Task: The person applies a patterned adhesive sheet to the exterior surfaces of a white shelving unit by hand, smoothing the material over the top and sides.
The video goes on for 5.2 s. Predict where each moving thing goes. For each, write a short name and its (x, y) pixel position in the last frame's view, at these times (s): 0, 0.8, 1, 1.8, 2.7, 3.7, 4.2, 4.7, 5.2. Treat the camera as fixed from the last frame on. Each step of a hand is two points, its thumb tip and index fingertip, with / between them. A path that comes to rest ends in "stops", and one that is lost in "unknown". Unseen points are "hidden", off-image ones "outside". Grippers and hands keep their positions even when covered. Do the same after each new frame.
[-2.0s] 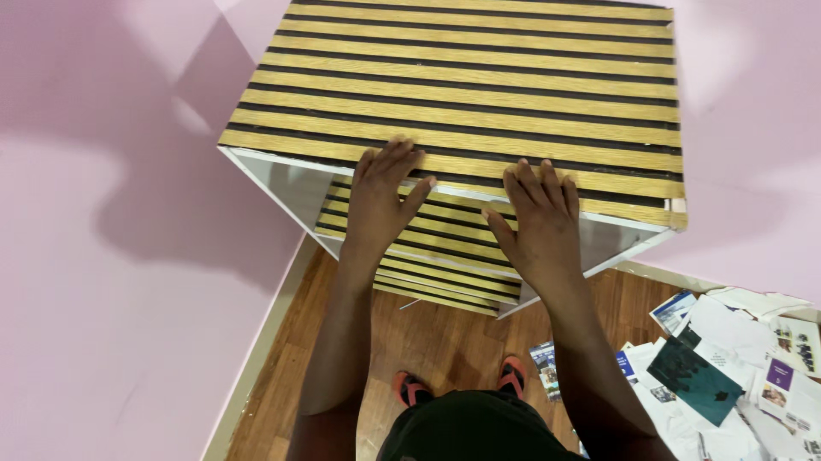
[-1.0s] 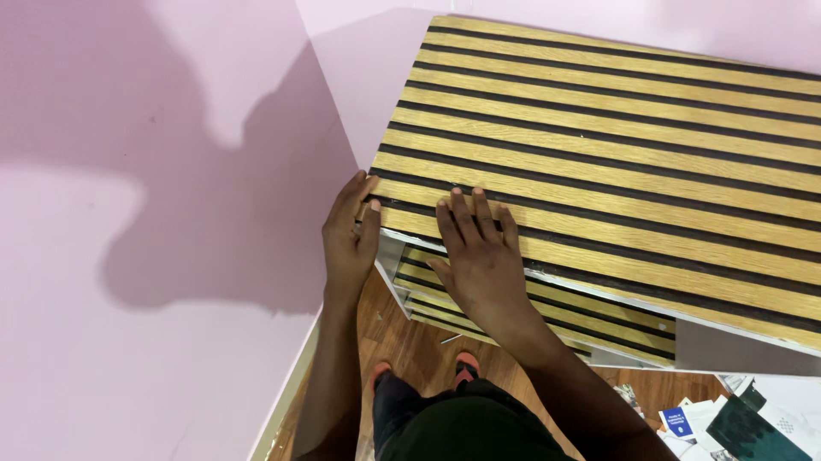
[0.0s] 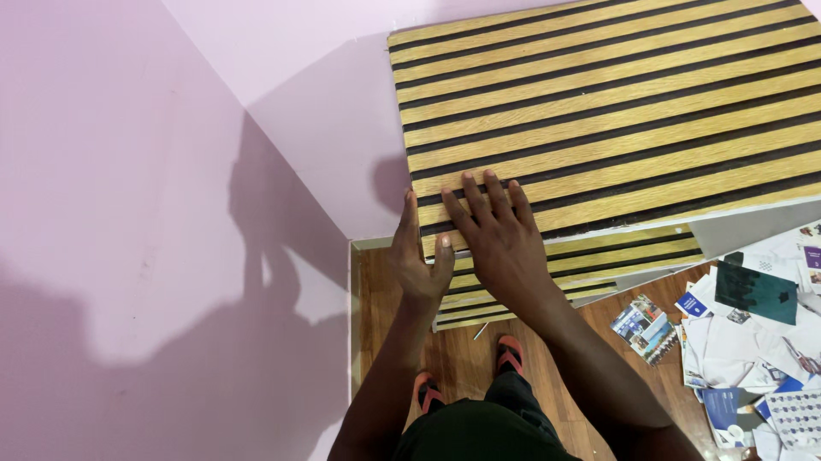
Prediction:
left hand: (441, 232)/(406, 194) (422, 229)/(394, 191) (423, 232)/(396, 192) (511, 284)/(490, 247) outside/(629, 454) outside outside outside outside
right hand: (472, 230)/(449, 188) (453, 229)/(435, 194) (452, 229)/(439, 195) (520, 299)/(518, 272) outside outside outside outside outside

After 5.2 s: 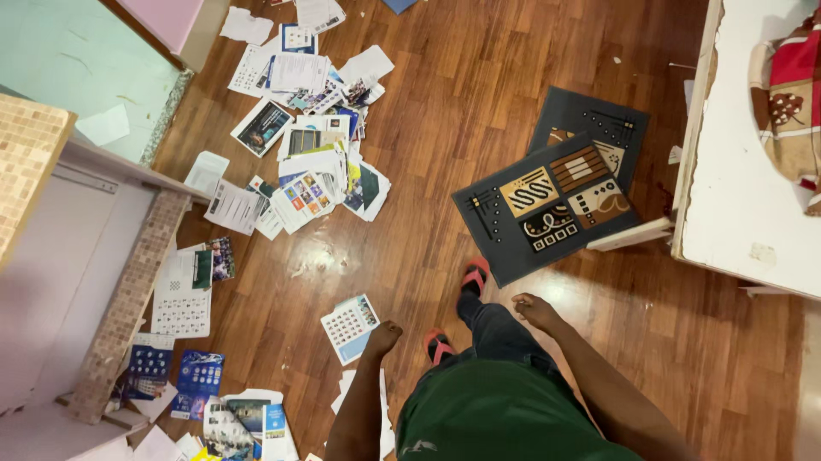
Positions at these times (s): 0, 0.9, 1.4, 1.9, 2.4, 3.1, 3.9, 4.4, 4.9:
left hand: (408, 322)/(405, 323) (416, 77)/(411, 85) outside outside outside outside outside outside outside
right hand: (509, 299)/(507, 296) (506, 86)/(505, 97) outside outside outside outside outside outside outside

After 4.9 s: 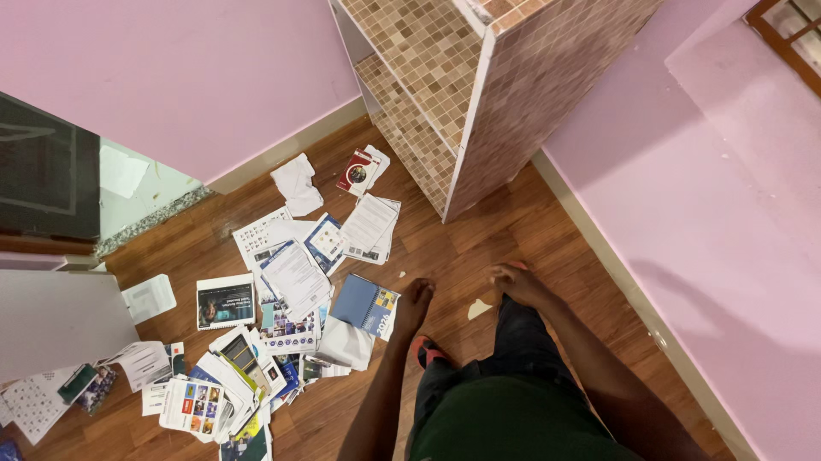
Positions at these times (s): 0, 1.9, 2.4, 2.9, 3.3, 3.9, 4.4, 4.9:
brown mosaic-tile patterned shelving unit: (477, 87) (528, 53) (526, 66) (535, 46) (544, 38) (553, 24) (560, 38) (609, 32)
left hand: (431, 286)/(431, 285) (462, 30)/(467, 68) (495, 80)/(493, 115) (515, 54)/(505, 86) (473, 88)/(476, 121) (457, 100)/(457, 131) (469, 82)/(478, 118) (576, 63)/(576, 101)
right hand: (493, 281)/(492, 266) outside outside outside outside outside outside outside

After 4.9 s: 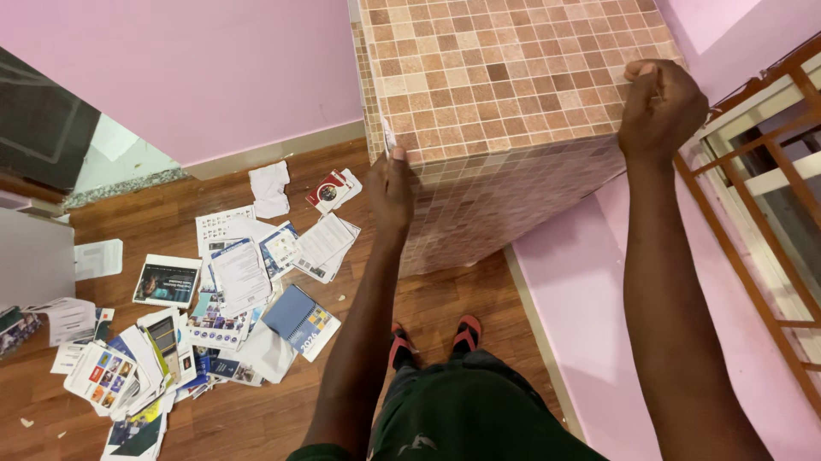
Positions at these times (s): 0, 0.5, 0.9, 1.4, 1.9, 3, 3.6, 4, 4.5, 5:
brown mosaic-tile patterned shelving unit: (500, 128) (476, 149) (459, 146) (445, 140) (458, 149) (496, 172) (491, 200) (557, 205) (487, 249) (484, 242)
left hand: (397, 151)/(409, 181) (391, 191)/(408, 211) (360, 215)/(373, 235) (354, 217)/(321, 195) (404, 162)/(368, 149) (410, 170)/(362, 132) (362, 193)/(363, 166) (521, 259)/(466, 219) (381, 337)/(363, 296) (377, 335)/(349, 296)
right hand: (656, 65)/(633, 68) (636, 66)/(605, 71) (594, 71)/(570, 73) (542, 84)/(573, 39) (562, 51)/(603, 49) (634, 133)/(669, 140) (622, 135)/(640, 132) (738, 125)/(754, 107) (616, 145)/(624, 131) (605, 135)/(636, 96)

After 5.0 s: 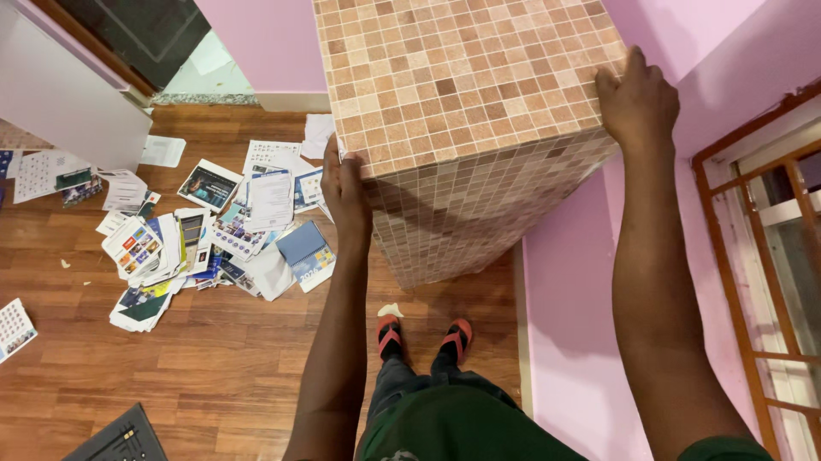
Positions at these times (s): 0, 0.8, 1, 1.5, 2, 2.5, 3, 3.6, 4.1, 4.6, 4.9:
brown mosaic-tile patterned shelving unit: (464, 131) (487, 166) (492, 172) (498, 142) (501, 133) (504, 174) (502, 180) (464, 192) (466, 168) (473, 192) (456, 216)
left hand: (349, 158)/(339, 129) (345, 187)/(355, 155) (346, 173)/(356, 141) (359, 124)/(367, 99) (360, 123)/(374, 133) (396, 133)/(396, 109) (427, 202)/(409, 166) (364, 243)/(347, 213) (387, 234)/(354, 193) (431, 205)/(403, 177) (415, 213)/(387, 184)
right hand: (599, 75)/(638, 49) (643, 183)/(687, 164) (644, 194)/(691, 177) (643, 151)/(687, 142) (605, 137)/(602, 139) (658, 157)/(644, 151) (704, 168)/(677, 155) (634, 155)/(603, 151) (607, 148)/(625, 129) (621, 128)/(661, 138) (616, 138)/(649, 155)

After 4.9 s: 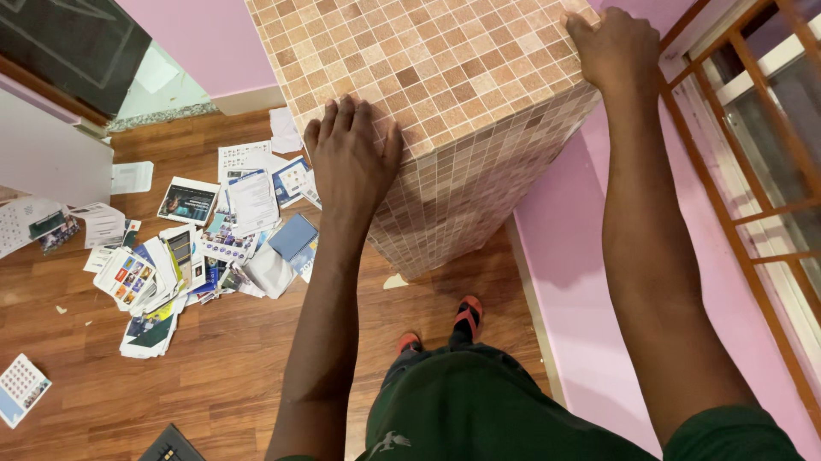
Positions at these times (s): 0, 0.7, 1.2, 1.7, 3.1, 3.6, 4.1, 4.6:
brown mosaic-tile patterned shelving unit: (434, 128) (477, 131) (480, 140) (472, 131) (438, 234) (448, 221) (441, 211) (437, 225)
left hand: (394, 125)/(362, 105) (417, 131)/(394, 100) (378, 107)/(375, 85) (349, 147)/(364, 150) (424, 318)/(414, 308) (423, 321)/(377, 302) (468, 280)/(418, 256) (485, 293)/(405, 249)
right hand: (566, 17)/(600, 31) (635, 86)/(667, 100) (641, 91)/(674, 89) (576, 117)/(608, 91) (554, 131)/(571, 78) (540, 129)/(564, 73) (550, 69)/(588, 62) (542, 80)/(583, 73)

